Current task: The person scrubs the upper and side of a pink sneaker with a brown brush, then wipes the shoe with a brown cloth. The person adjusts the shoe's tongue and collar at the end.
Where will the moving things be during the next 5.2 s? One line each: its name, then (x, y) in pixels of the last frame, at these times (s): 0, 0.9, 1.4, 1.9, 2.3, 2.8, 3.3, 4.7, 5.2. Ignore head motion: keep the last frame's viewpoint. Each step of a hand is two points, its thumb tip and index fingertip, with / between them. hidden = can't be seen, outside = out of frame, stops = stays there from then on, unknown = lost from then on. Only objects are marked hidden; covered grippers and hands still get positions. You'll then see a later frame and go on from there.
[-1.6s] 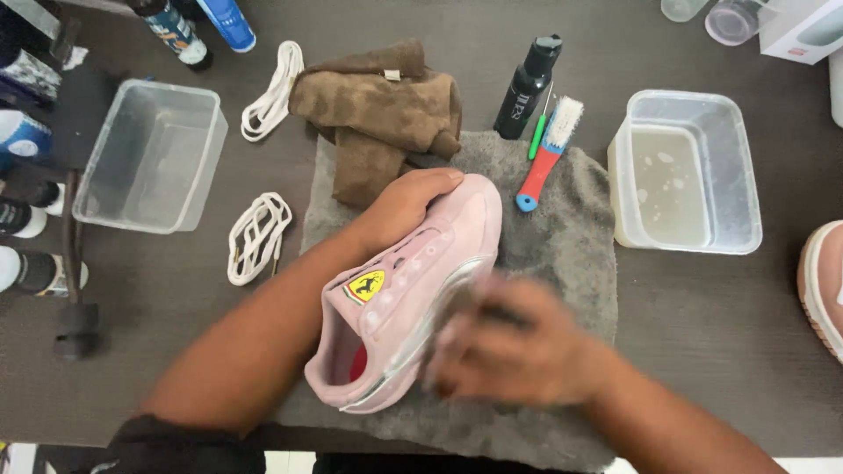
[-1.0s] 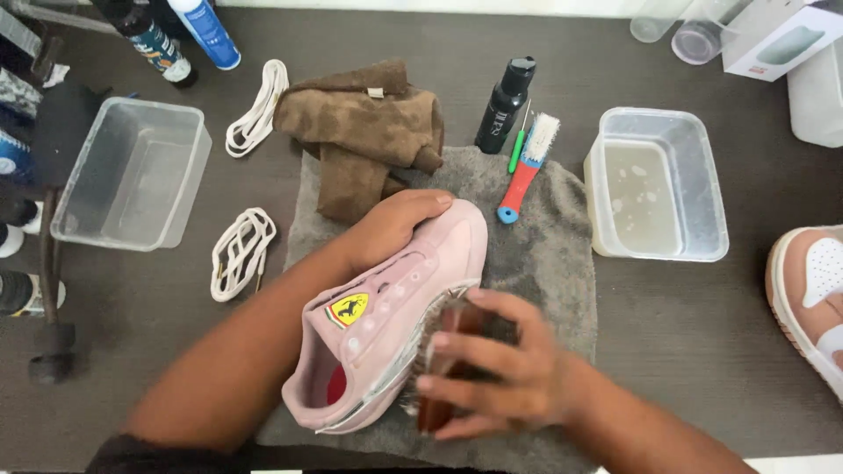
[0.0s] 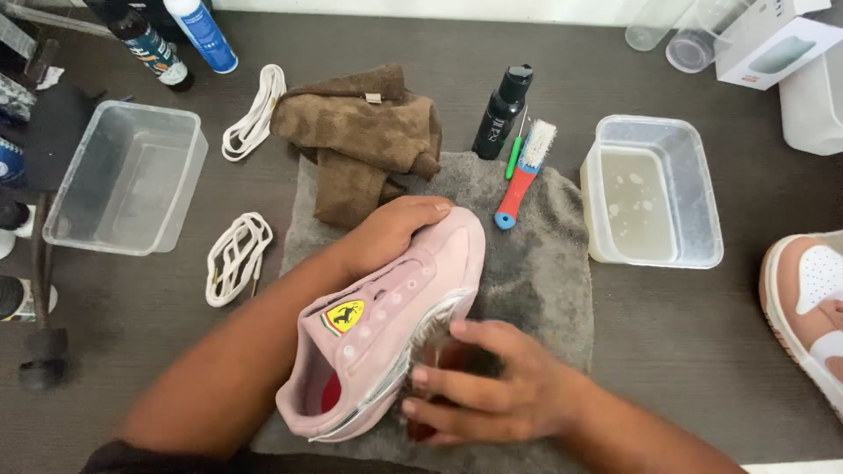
brown wooden shoe brush: (432, 379) (495, 272) (427, 384) (502, 269) (488, 299) (441, 365) (492, 276) (500, 274) (452, 366)
left hand: (443, 208)/(444, 231) (438, 208)/(454, 214) (440, 207)/(453, 221) (437, 208)/(450, 224) (438, 205)/(455, 216) (439, 210)/(455, 217) (439, 218)/(456, 217) (453, 216)/(461, 241) (458, 219)/(459, 242)
right hand: (441, 432)/(420, 387) (462, 355)/(482, 277) (443, 441)/(417, 402) (462, 365)/(483, 297) (457, 377)/(473, 300) (441, 420)/(433, 374) (462, 357)/(485, 273) (476, 354)/(487, 267) (460, 426)/(442, 357)

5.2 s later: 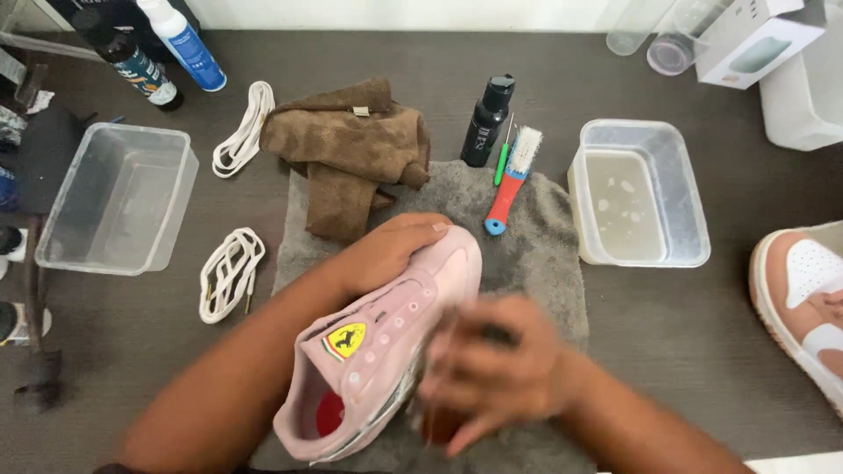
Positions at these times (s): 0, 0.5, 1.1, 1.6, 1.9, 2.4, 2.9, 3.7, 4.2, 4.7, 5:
brown wooden shoe brush: (441, 375) (490, 260) (495, 247) (448, 339) (473, 299) (428, 382) (487, 292) (414, 386) (445, 348) (456, 337) (474, 295)
left hand: (444, 229)/(446, 251) (447, 229)/(450, 255) (449, 234)/(453, 258) (446, 233)/(455, 248) (443, 231)/(449, 254) (437, 226)/(439, 249) (433, 220)/(438, 243) (430, 224)/(442, 242) (428, 225)/(444, 229) (429, 229)/(447, 233) (428, 221)/(445, 237)
right hand: (451, 435)/(431, 367) (472, 321)/(490, 239) (474, 316)/(490, 240) (445, 411)/(444, 314) (462, 371)/(479, 283) (429, 428)/(420, 399) (451, 381)/(466, 307) (418, 439)/(410, 393) (436, 405)/(431, 361) (449, 398)/(454, 332) (447, 380)/(463, 306)

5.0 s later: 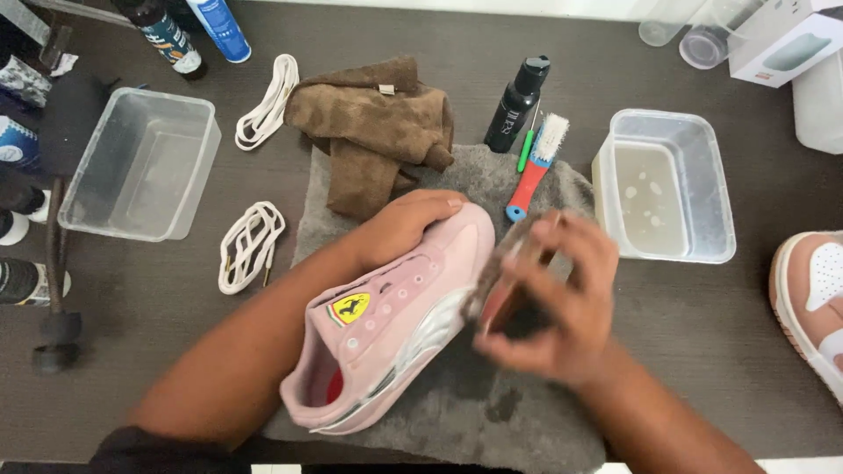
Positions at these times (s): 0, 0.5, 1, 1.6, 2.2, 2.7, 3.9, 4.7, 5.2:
brown wooden shoe brush: (503, 276) (447, 363) (514, 265) (501, 282) (458, 355) (492, 306) (477, 335) (501, 293) (478, 335)
right hand: (472, 359)/(491, 286) (452, 416)/(437, 375) (474, 340)/(503, 276) (472, 360)/(492, 288) (462, 409)/(450, 365) (469, 375)/(484, 303) (472, 384)/(465, 340) (475, 363)/(493, 291) (481, 391)/(468, 337)

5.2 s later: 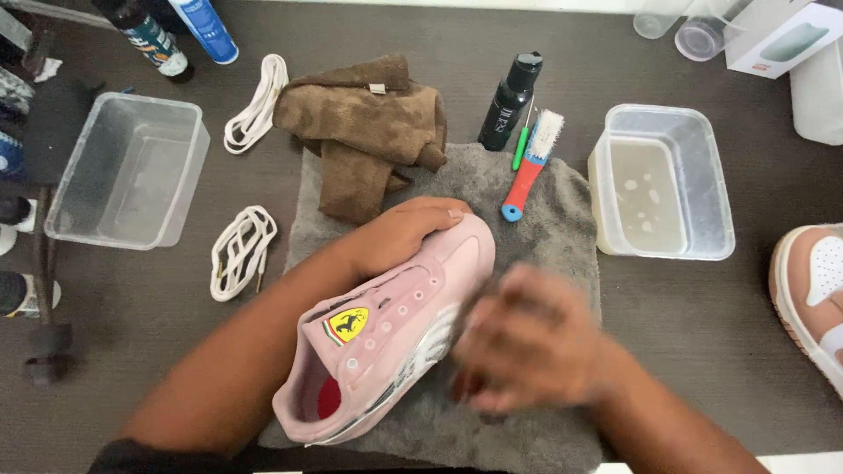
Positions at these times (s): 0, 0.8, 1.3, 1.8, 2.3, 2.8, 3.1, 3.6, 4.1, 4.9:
pink sneaker: (386, 329) (381, 334) (380, 340) (374, 344) (381, 342) (380, 348) (375, 348) (376, 346) (377, 351) (369, 348)
brown wooden shoe brush: (474, 342) (501, 296) (520, 283) (484, 321) (531, 258) (485, 348) (483, 346) (523, 265) (503, 318) (486, 320)
left hand: (452, 215)/(472, 222) (457, 219)/(474, 238) (464, 230)/(475, 251) (463, 233)/(477, 248) (462, 233)/(478, 248) (462, 237)/(474, 257) stops
right hand: (478, 399)/(464, 344) (483, 364)/(499, 281) (501, 349)/(506, 272) (483, 374)/(482, 283) (502, 336)/(518, 247) (488, 414)/(473, 327) (482, 416)/(473, 325) (491, 335)/(509, 252) (492, 376)/(493, 291) (482, 375)/(492, 288)

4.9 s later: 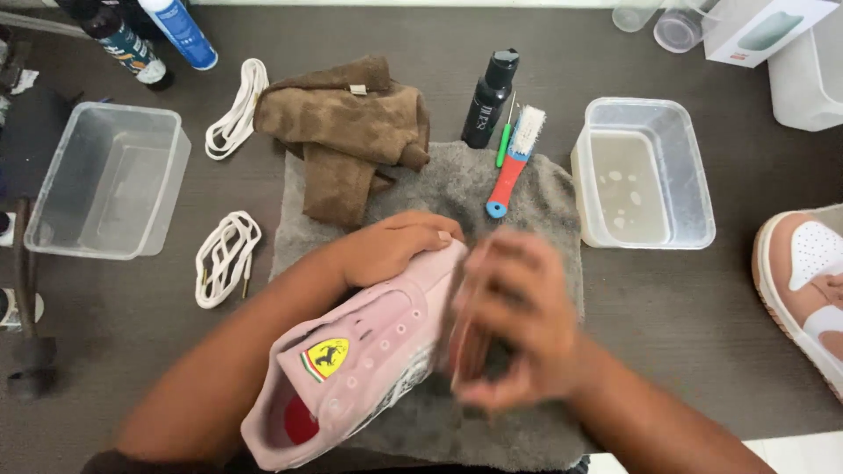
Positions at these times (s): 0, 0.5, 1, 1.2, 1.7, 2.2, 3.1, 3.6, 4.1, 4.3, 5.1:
pink sneaker: (358, 353) (364, 351) (361, 358) (359, 357) (350, 320) (354, 312) (362, 309) (365, 309) (356, 306) (356, 311) (314, 316)
brown wooden shoe brush: (468, 320) (505, 255) (456, 349) (476, 307) (480, 300) (485, 314) (468, 323) stops
brown cloth: (344, 132) (344, 132) (344, 132) (344, 132) (344, 132) (344, 132) (344, 132) (347, 132) (372, 150) (386, 154) (409, 237)
left hand: (446, 240)/(456, 258) (441, 239)/(450, 261) (442, 240)/(449, 264) (444, 240)/(453, 263) (396, 180)/(418, 204) (389, 177)/(405, 194) (403, 172)/(425, 171) (393, 172)/(414, 190) (400, 164)/(417, 177) (395, 177)/(410, 190) (385, 194)/(405, 193)
right hand: (468, 375)/(474, 288) (477, 339)/(493, 256) (458, 417)/(447, 336) (470, 368)/(477, 287) (473, 371)/(479, 284) (481, 385)/(490, 303) (302, 147)/(281, 59) (330, 117)/(338, 88) (417, 175)/(348, 122) (437, 221)/(377, 154) (415, 358)/(372, 305)

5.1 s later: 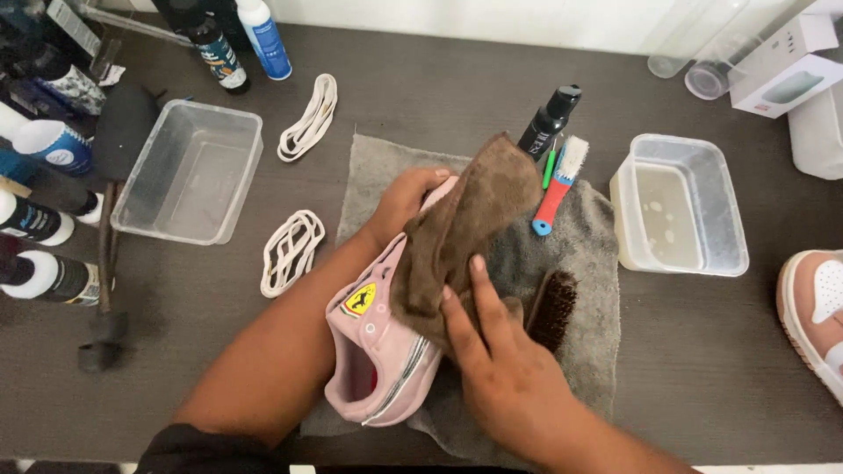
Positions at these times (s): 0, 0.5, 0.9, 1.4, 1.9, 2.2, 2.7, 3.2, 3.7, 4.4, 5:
pink sneaker: (385, 305) (400, 289) (402, 295) (391, 294) (402, 291) (403, 299) (397, 299) (395, 294) (413, 302) (415, 298) (410, 304)
brown cloth: (461, 244) (426, 383) (511, 298) (442, 292) (443, 387) (534, 179) (458, 245) (433, 365) (471, 199) (452, 316) (487, 356)
left hand: (463, 198)/(473, 200) (436, 172)/(453, 192) (440, 171)/(460, 193) (440, 170)/(437, 192) (436, 170)/(447, 191) (439, 170)/(441, 194) (439, 166)/(444, 189) (433, 171)/(443, 192) (459, 174)/(460, 199) (467, 177)/(434, 203) (457, 169)/(428, 195)
right hand: (480, 350)/(448, 297) (435, 455)/(412, 440) (571, 295)/(558, 233) (435, 323)/(437, 259) (445, 409)/(441, 356) (566, 184)/(563, 118) (480, 273)/(455, 226) (439, 399)/(409, 362) (517, 235)/(471, 187) (441, 357)/(403, 321) (546, 345)/(483, 300)

